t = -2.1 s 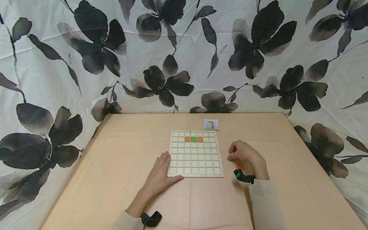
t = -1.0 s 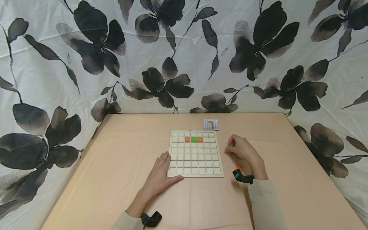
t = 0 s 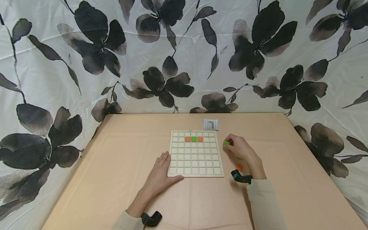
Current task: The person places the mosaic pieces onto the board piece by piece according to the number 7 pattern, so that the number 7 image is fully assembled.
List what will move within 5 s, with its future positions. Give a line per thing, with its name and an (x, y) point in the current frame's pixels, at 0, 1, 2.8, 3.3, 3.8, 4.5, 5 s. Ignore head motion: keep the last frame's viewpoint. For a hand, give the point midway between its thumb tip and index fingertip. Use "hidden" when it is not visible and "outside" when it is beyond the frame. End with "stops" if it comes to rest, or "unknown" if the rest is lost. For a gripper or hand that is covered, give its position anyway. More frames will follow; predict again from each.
green square mosaic tile: (226, 143) (221, 148) (214, 144) (213, 144) (212, 146) (209, 142) (205, 143)
right hand: (224, 146) (222, 146) (212, 143) (212, 145) (211, 145) (209, 141) (206, 142)

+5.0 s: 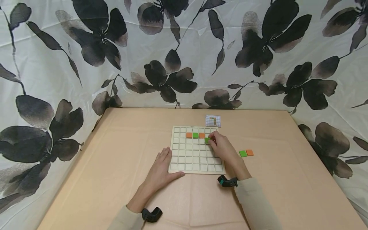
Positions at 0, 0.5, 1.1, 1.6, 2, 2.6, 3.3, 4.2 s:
right hand: (208, 140) (204, 141) (203, 142) stops

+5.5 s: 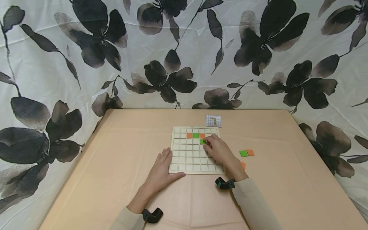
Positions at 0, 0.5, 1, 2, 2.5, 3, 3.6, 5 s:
right hand: (203, 144) (203, 142) (206, 140) (213, 136) (217, 135) (220, 135) (221, 135) (216, 140)

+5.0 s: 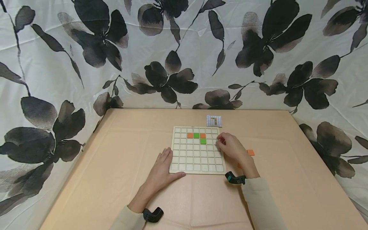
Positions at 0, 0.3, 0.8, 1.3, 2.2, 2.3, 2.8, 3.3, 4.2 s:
right hand: (216, 141) (216, 142) (216, 142) (217, 142) (225, 139) (226, 139) (231, 139) (232, 145) (233, 146)

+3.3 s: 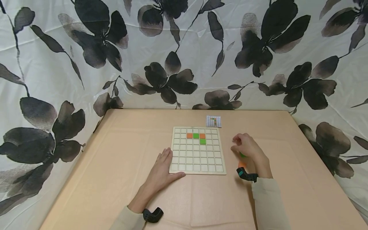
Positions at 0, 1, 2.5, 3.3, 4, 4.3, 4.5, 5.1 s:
right hand: (232, 145) (233, 146) (232, 145) (234, 151) (239, 156) (240, 155) (241, 158) (247, 159)

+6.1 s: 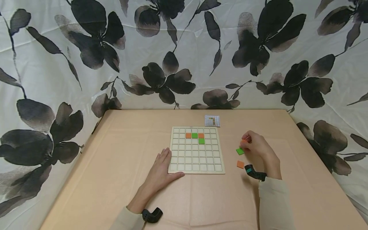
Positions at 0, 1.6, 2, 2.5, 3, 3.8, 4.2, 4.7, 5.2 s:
orange square mosaic tile: (244, 141) (224, 138) (219, 139) (212, 141) (207, 143) (202, 146) stops
right hand: (242, 143) (220, 140) (216, 140) (210, 141) (205, 145) (201, 148) stops

